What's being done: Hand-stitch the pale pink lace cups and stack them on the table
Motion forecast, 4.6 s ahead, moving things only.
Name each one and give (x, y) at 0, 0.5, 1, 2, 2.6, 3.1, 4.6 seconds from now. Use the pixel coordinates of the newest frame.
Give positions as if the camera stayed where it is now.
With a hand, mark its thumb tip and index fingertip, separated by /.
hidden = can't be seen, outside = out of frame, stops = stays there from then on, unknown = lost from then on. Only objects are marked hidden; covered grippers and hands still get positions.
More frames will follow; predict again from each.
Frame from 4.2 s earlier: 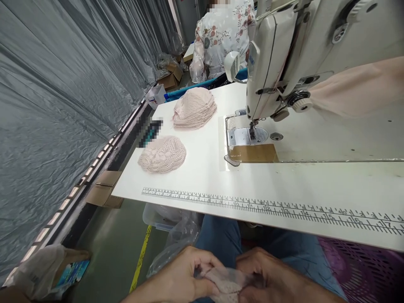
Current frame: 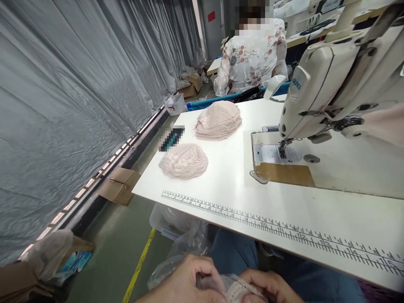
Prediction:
pale pink lace cup with sheer mesh edge: (235, 290) (237, 298) (239, 302) (242, 300) (246, 301) (251, 301) outside
left hand: outside/(224, 297) outside outside outside outside outside outside

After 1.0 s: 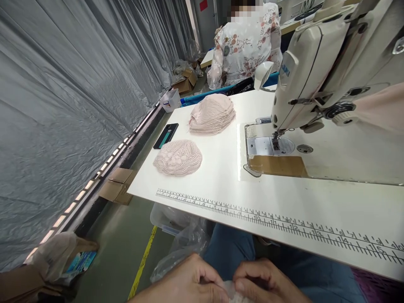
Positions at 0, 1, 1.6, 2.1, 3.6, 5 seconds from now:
pale pink lace cup with sheer mesh edge: (234, 294) (237, 291) (240, 292) (245, 292) (246, 296) (246, 298)
left hand: (231, 297)/outside (231, 301)/(231, 300) outside/(234, 301) outside/(236, 302) (241, 301)/outside outside

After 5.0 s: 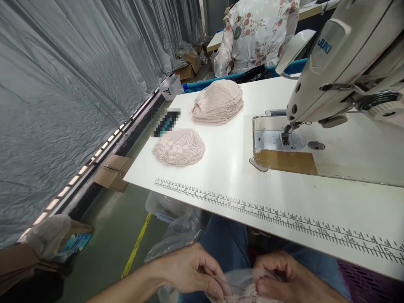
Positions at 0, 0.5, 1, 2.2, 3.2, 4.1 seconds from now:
pale pink lace cup with sheer mesh edge: (244, 288) (243, 287) (245, 288) (242, 291) (243, 295) (239, 295)
left hand: (229, 300)/(232, 294) outside/(234, 294) outside/(241, 298) outside/(239, 299) outside/(236, 298) (230, 297)/(234, 295)

